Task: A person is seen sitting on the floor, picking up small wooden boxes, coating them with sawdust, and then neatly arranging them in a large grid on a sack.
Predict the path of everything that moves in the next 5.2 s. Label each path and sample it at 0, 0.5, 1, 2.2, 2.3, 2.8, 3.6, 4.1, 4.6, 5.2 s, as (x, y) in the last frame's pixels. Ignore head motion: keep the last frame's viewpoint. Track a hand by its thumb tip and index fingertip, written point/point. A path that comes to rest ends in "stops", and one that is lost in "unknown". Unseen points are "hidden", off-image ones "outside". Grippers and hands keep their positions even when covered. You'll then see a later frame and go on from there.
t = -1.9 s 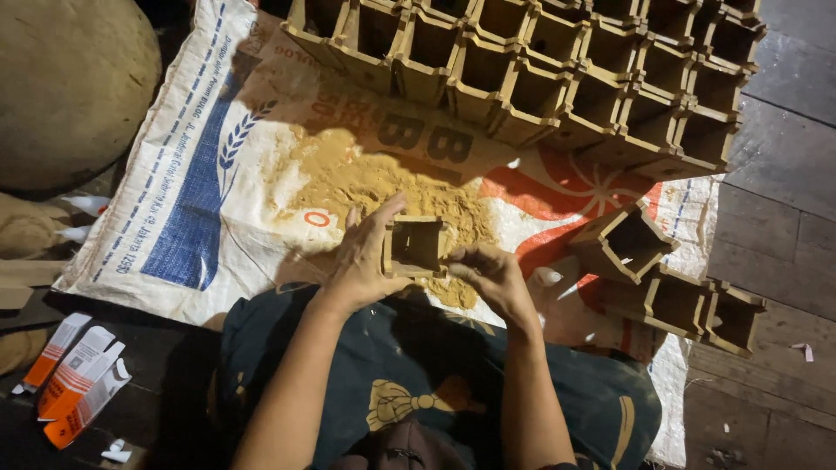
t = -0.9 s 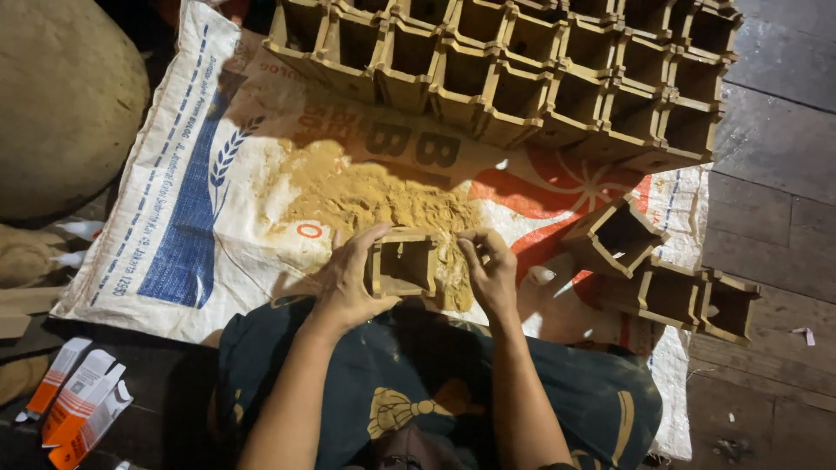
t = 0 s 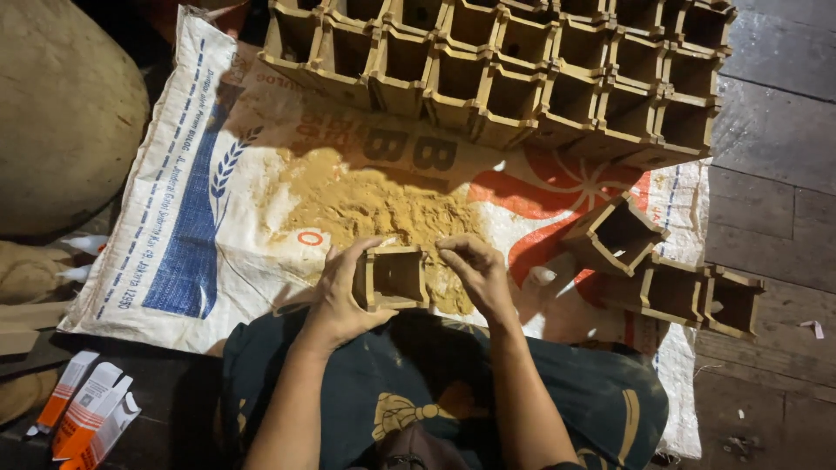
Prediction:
small wooden box: (393, 278) (399, 284) (400, 285) (420, 289) (419, 289) (423, 292) (363, 247) (384, 250) (390, 249) (383, 248)
left hand: (390, 317)/(374, 242) (396, 320)/(390, 244) (394, 322)/(387, 243) (415, 306)/(417, 247) (414, 304)/(417, 248) (417, 325)/(420, 248) (385, 278)/(336, 218) (391, 281)/(359, 219) (402, 278)/(371, 219) (386, 278)/(360, 219)
right hand: (436, 253)/(436, 246) (430, 260)/(435, 249) (438, 248)/(439, 243) (417, 269)/(419, 263) (415, 270)/(419, 264) (417, 260)/(425, 252) (415, 277)/(419, 264) (400, 270)/(400, 273) (391, 281)/(383, 279) (395, 284)/(375, 290)

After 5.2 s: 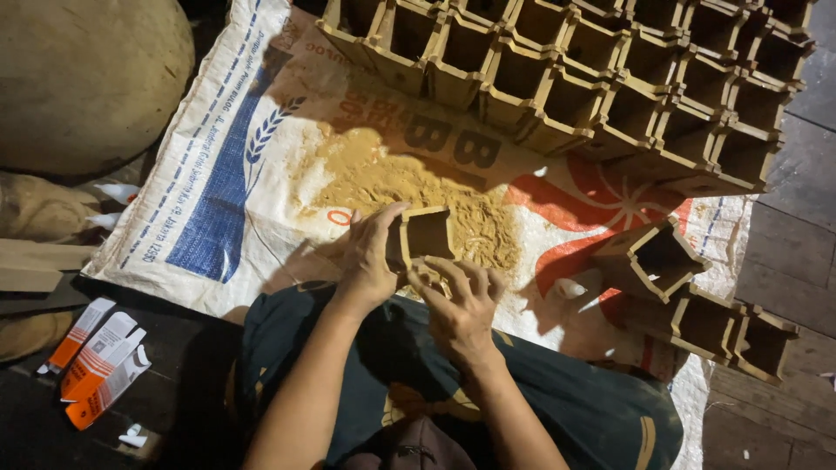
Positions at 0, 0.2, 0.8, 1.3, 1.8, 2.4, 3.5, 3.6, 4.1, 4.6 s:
small wooden box: (421, 239) (416, 238) (407, 235) (409, 239) (409, 242) (398, 238) stops
small white glue bottle: (567, 289) (567, 289) (567, 289) (567, 289) (567, 289) (566, 288) (471, 286) (466, 284) (459, 284) (457, 284)
left hand: (418, 269)/(404, 206) (415, 273)/(396, 201) (417, 281)/(385, 201) (420, 281)/(392, 201) (419, 284)/(392, 204) (412, 280)/(380, 205) (412, 269)/(377, 195) stops
right hand: (432, 278)/(411, 280) (476, 265)/(460, 260) (466, 266)/(467, 266) (440, 266)/(445, 260) (448, 250)/(451, 252) (547, 289)/(572, 300) (467, 289)/(477, 275) (464, 289)/(473, 276) (460, 287)/(467, 274) (459, 286)/(465, 277)

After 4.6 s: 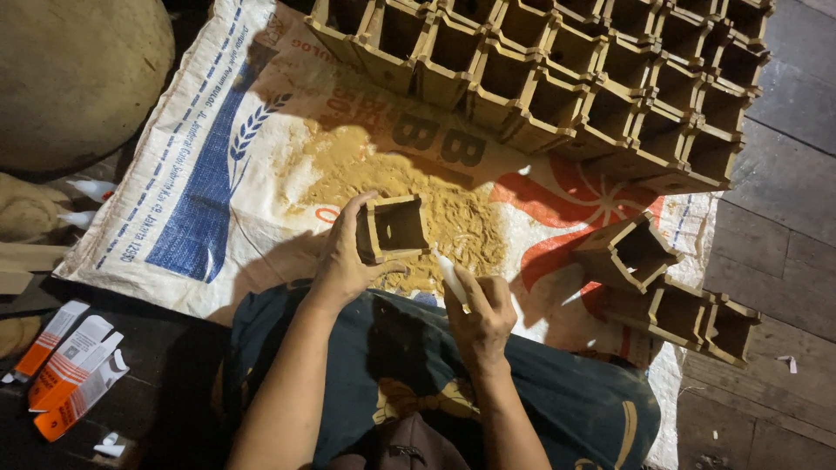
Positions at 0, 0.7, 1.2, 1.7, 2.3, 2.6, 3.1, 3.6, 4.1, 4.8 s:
small wooden box: (393, 228) (394, 228) (410, 248) (414, 249) (414, 250) (417, 250) (420, 256) (419, 255) (420, 255) (410, 246)
small white glue bottle: (451, 277) (449, 277) (476, 260) (464, 255) (472, 256) (452, 260) (429, 263) (430, 262) (430, 263) (429, 295)
left hand: (408, 263)/(375, 189) (410, 266)/(374, 190) (408, 282)/(393, 209) (411, 285)/(400, 213) (412, 282)/(399, 213) (406, 273)/(406, 212) (404, 273)/(408, 223) (406, 274)/(408, 222) (408, 274)/(408, 222) (397, 274)/(395, 207)
right hand: (453, 279)/(458, 269) (451, 279)/(455, 272) (476, 260)/(483, 249) (463, 255)/(471, 245) (471, 256)/(478, 248) (453, 263)/(460, 252) (432, 264)/(437, 255) (431, 263)/(438, 256) (429, 264)/(437, 256) (432, 297)/(442, 286)

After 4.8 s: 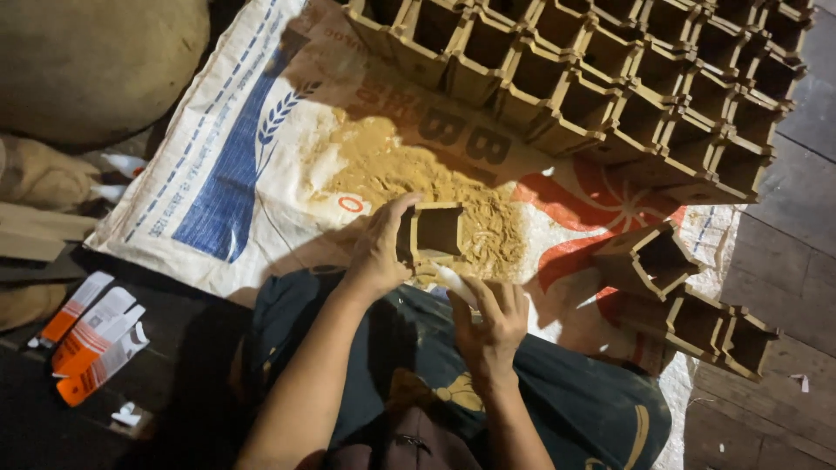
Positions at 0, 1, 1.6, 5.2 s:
small wooden box: (432, 236) (432, 236) (425, 230) outside
small white glue bottle: (453, 283) (452, 285) (510, 276) hidden
left hand: (417, 263)/(421, 196) (417, 263)/(422, 197) (424, 254)/(411, 193) outside
right hand: (453, 287)/(464, 277) (452, 285)/(457, 281) (506, 283)/(519, 274) unknown

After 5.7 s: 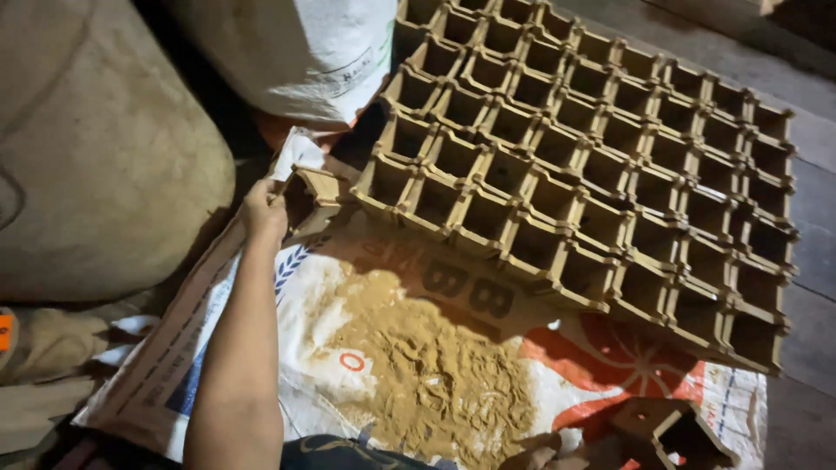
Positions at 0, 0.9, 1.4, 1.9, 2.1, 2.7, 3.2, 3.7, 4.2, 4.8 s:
small wooden box: (310, 200) (328, 166) stops
small wooden box: (673, 435) (673, 435) (673, 435) (673, 435) (673, 435) (673, 435) (682, 446) (693, 443) (688, 431) (579, 420)
small white glue bottle: hidden (568, 442) (563, 438) (561, 404) (560, 422) (571, 454) stops
left hand: (277, 197)/(280, 185) (301, 170)/(301, 160) (305, 164)/(301, 159) (347, 356)/(340, 338) (418, 448)/(415, 437) (418, 420)/(418, 414) (413, 412)/(411, 404) (407, 385)/(399, 370) (413, 390)/(407, 372) (442, 426)/(411, 379)

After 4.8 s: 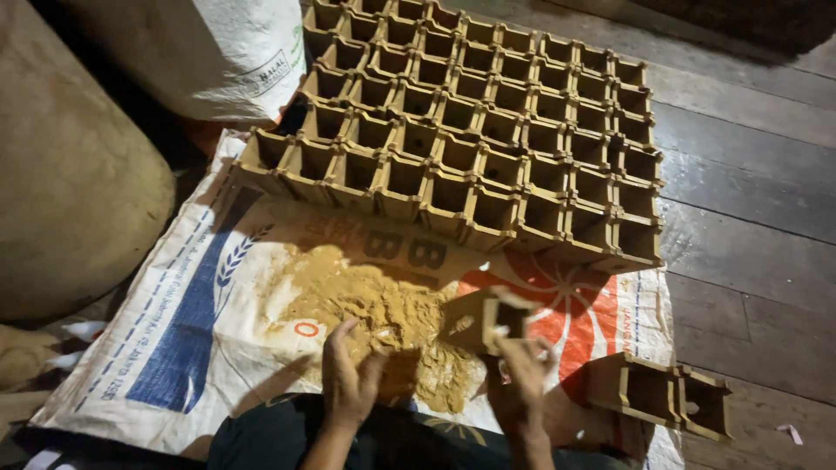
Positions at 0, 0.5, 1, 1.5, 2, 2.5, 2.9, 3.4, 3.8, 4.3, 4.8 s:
small wooden box: (494, 322) (422, 380) (352, 340) (321, 325) (357, 336) (382, 344) (394, 356) (399, 356) stops
left hand: (380, 352)/(352, 322) (391, 401)/(421, 366) (330, 345)/(327, 358) (304, 327)/(296, 341) (338, 322)/(336, 329) (365, 350)/(356, 326) (391, 369)/(383, 346) (381, 374)/(369, 352) stops
right hand: (491, 353)/(498, 339) (427, 403)/(418, 396) (454, 348)/(455, 335) (432, 366)/(433, 331) (411, 360)/(417, 353) (435, 347)/(429, 352) (427, 355)/(425, 350) (440, 349)/(440, 344) (445, 341)/(443, 336) (456, 335)/(454, 329) (440, 344)/(442, 337)

